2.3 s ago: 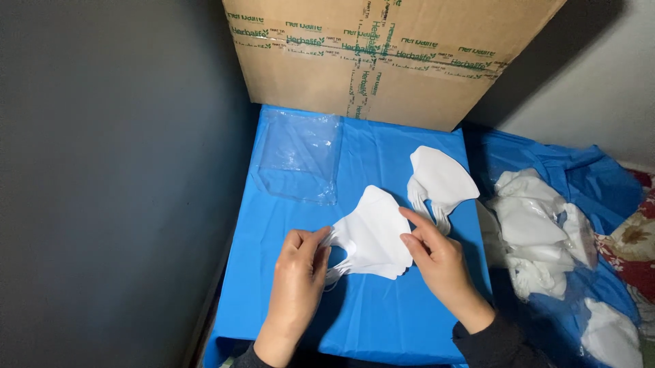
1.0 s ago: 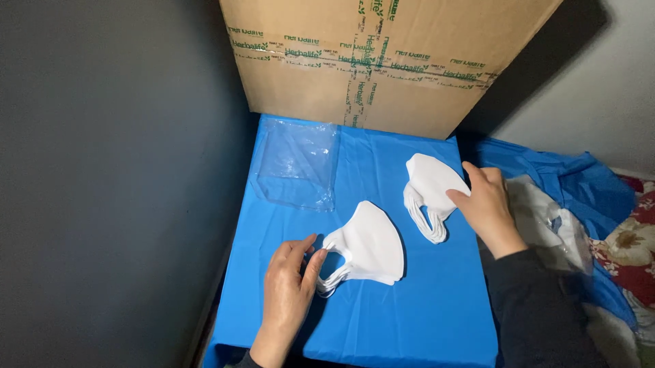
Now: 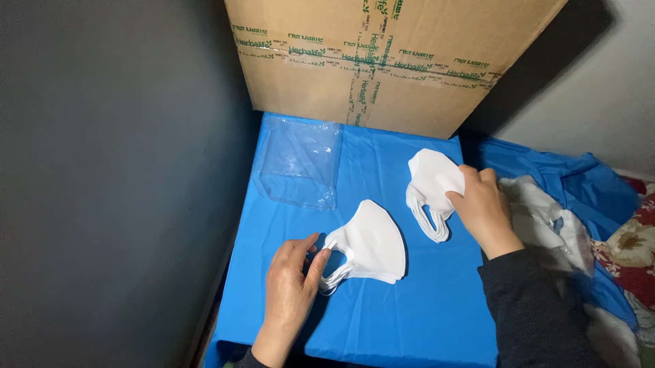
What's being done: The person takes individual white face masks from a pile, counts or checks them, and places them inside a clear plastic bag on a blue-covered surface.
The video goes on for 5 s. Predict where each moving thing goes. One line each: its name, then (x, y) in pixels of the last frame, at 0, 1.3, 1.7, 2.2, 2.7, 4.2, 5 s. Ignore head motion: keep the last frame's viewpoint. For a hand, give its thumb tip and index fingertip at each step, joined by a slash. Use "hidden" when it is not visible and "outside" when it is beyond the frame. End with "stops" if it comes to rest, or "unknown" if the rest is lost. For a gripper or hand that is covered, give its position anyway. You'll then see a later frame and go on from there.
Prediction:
white face mask: (435, 180) (385, 233) (372, 240) (371, 243) (371, 243) hidden hidden
white face mask: hidden (440, 184) (440, 184) (440, 184) (438, 182) (370, 240) (372, 246)
left hand: (326, 253)/(318, 234) (333, 253)/(334, 227) (327, 254)/(329, 233) (330, 259)/(322, 235) (327, 255)/(318, 233) (328, 260)/(327, 234) (332, 254)/(318, 232)
right hand: (450, 194)/(464, 167) (419, 240)/(422, 211) (401, 244)/(397, 225) (410, 237)/(407, 221) (445, 196)/(462, 165) (400, 248)/(395, 227) (460, 199)/(465, 177)

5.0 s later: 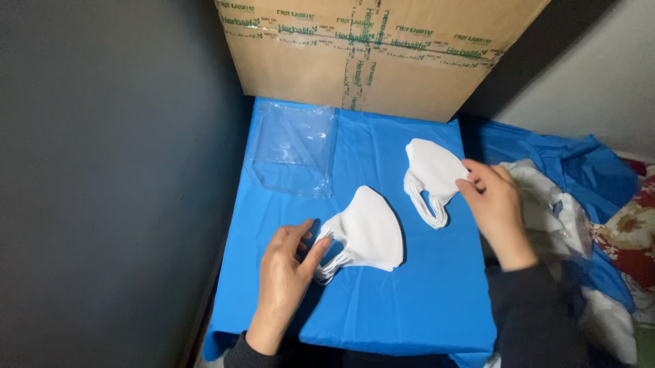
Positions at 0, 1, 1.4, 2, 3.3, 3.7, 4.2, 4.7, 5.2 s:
white face mask: (436, 170) (413, 201) (381, 221) (365, 228) (369, 232) (369, 232) hidden hidden hidden
white face mask: hidden (439, 167) (439, 167) (439, 167) (432, 168) (421, 189) (368, 228) stops
left hand: (327, 242)/(313, 220) (359, 249)/(322, 192) (326, 231)/(326, 210) (320, 249)/(323, 226) (327, 244)/(314, 218) (345, 246)/(316, 197) (325, 239)/(328, 218) (325, 247)/(321, 222) (318, 247)/(325, 226)
right hand: (459, 184)/(464, 161) (451, 220)/(453, 192) (412, 239)/(419, 203) (395, 240)/(389, 218) (451, 177)/(458, 155) (452, 204)/(448, 189) (397, 236)/(396, 206) (397, 235)/(391, 212) (396, 235)/(387, 217)

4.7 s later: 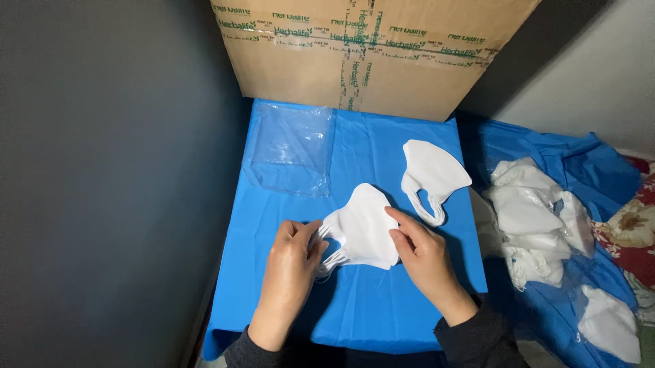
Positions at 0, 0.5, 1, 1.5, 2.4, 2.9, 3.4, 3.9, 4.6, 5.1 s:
white face mask: (435, 171) (435, 171) (435, 171) (431, 168) (386, 201) (364, 225) stops
left hand: (323, 246)/(319, 222) (316, 246)/(323, 225) (318, 238)/(309, 216) (316, 237)/(309, 216) (345, 239)/(322, 193) (324, 243)/(321, 216) (318, 247)/(321, 228) (313, 232)/(309, 217) stops
right hand: (394, 234)/(388, 211) (393, 234)/(384, 216) (450, 178)/(452, 157) (445, 180)/(460, 154) (426, 210)/(426, 174) (396, 228)/(392, 205) (394, 235)/(384, 216) (442, 181)/(454, 151) (437, 183)/(452, 148) (437, 180)/(449, 161)

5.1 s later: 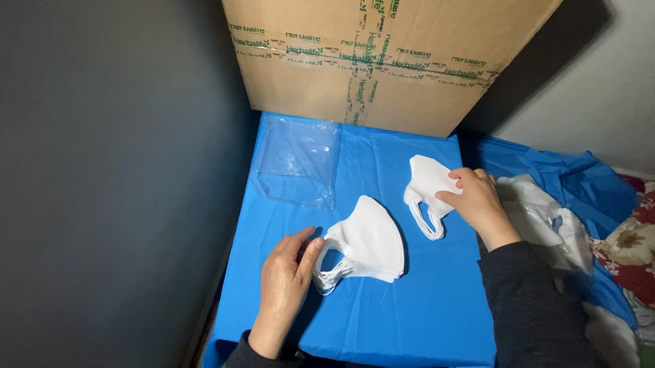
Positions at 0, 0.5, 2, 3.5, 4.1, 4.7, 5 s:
white face mask: (431, 184) (433, 183) (377, 231) (369, 239) (369, 239) hidden hidden
white face mask: hidden hidden (438, 185) (434, 184) (433, 173) (375, 225) (372, 234)
left hand: (321, 244)/(315, 228) (322, 244)/(315, 229) (326, 246)/(326, 222) (317, 239)/(313, 224) (323, 237)/(319, 211) (324, 239)/(324, 213) (328, 254)/(327, 228)
right hand: (440, 194)/(451, 176) (438, 194)/(456, 166) (407, 239)/(408, 212) (446, 191)/(458, 168) (466, 180)/(463, 167) (406, 233)/(408, 197) (402, 240)/(399, 212)

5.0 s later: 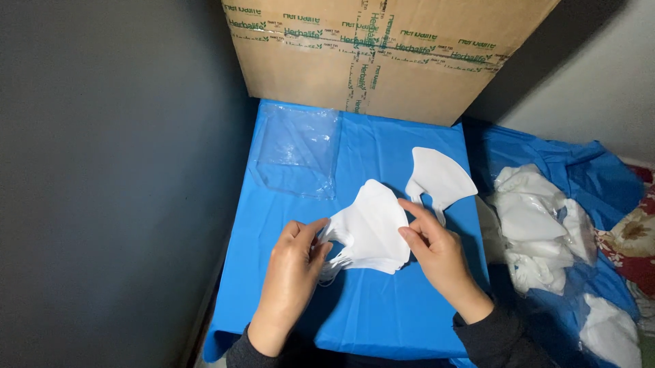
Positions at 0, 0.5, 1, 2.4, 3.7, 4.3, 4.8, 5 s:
white face mask: (441, 178) (441, 178) (441, 178) (368, 223) (367, 232) stops
left hand: (327, 246)/(326, 219) (321, 251)/(327, 226) (320, 236)/(311, 212) (326, 235)/(323, 209) (321, 236)/(309, 210) stops
right hand: (403, 232)/(400, 203) (398, 237)/(388, 218) (444, 189)/(444, 167) (403, 229)/(403, 196) (439, 196)/(439, 178) (448, 186)/(460, 152) (450, 186)/(458, 161) (463, 175)/(464, 171)

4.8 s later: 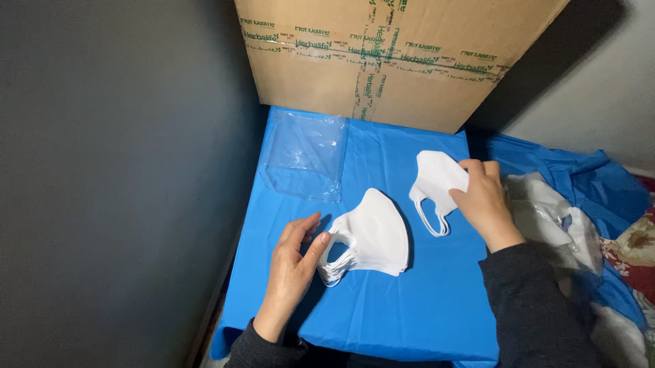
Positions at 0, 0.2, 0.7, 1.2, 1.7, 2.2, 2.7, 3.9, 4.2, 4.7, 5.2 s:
white face mask: (439, 180) (441, 184) (400, 221) (379, 229) (377, 228) (387, 237) (387, 237) (387, 237) hidden hidden hidden
white face mask: hidden hidden (441, 186) (441, 186) (441, 186) (441, 186) (437, 187) (391, 229) (390, 224) (381, 229) (384, 239)
left hand: (326, 236)/(321, 214) (328, 236)/(320, 210) (356, 236)/(348, 199) (333, 245)/(330, 218) (331, 248)/(333, 235) (320, 230)/(313, 213) (320, 233)/(315, 214) (362, 231)/(365, 218) (337, 225)/(335, 203) (332, 237)/(332, 219) (375, 232)/(344, 215)
right hand: (454, 192)/(462, 167) (467, 180)/(468, 176) (428, 231)/(434, 195) (406, 235)/(405, 212) (402, 237)/(395, 220) (448, 200)/(461, 170) (444, 196)/(455, 178) (395, 233)/(400, 198) (409, 223)/(410, 193) (399, 230)/(397, 208) (397, 233)/(403, 211)

